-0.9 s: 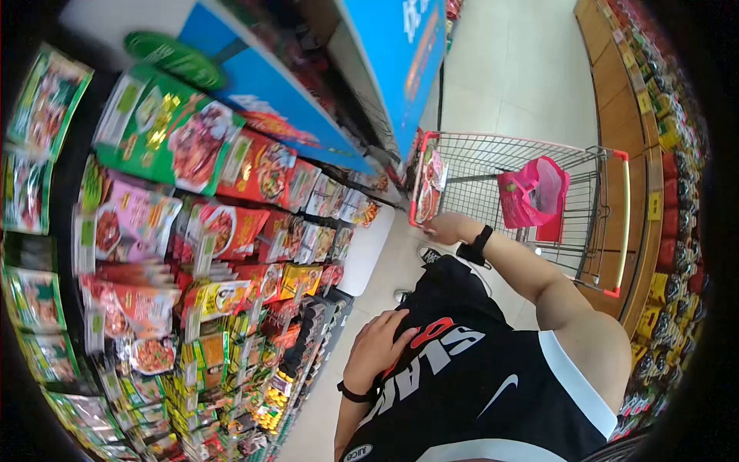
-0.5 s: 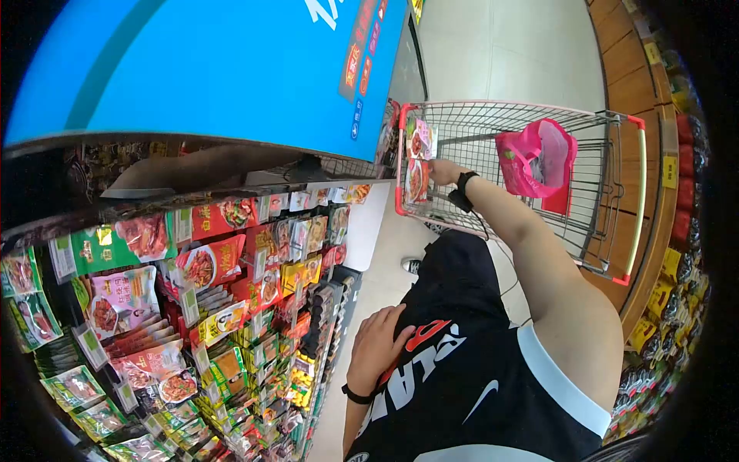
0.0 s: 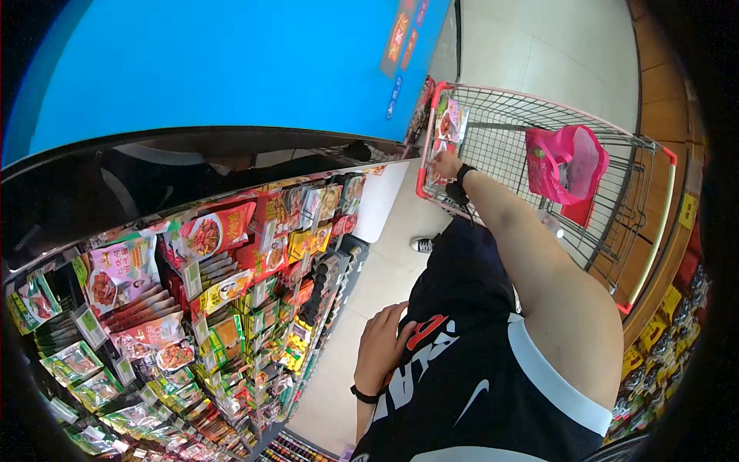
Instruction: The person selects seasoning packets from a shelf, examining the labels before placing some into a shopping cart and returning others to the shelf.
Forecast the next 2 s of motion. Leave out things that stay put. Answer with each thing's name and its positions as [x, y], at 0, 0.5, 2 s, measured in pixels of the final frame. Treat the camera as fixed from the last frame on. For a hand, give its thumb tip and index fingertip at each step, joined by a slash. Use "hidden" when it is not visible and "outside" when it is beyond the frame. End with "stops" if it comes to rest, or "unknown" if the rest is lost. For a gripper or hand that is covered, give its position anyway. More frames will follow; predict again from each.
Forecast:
red and white seasoning packet: [441, 158] [441, 163] [257, 279]
left hand: [414, 323]/[406, 303] [404, 318]/[396, 297] [275, 295]/[277, 285]
right hand: [426, 162]/[435, 167] [450, 170]/[452, 176] [237, 261]/[237, 253]

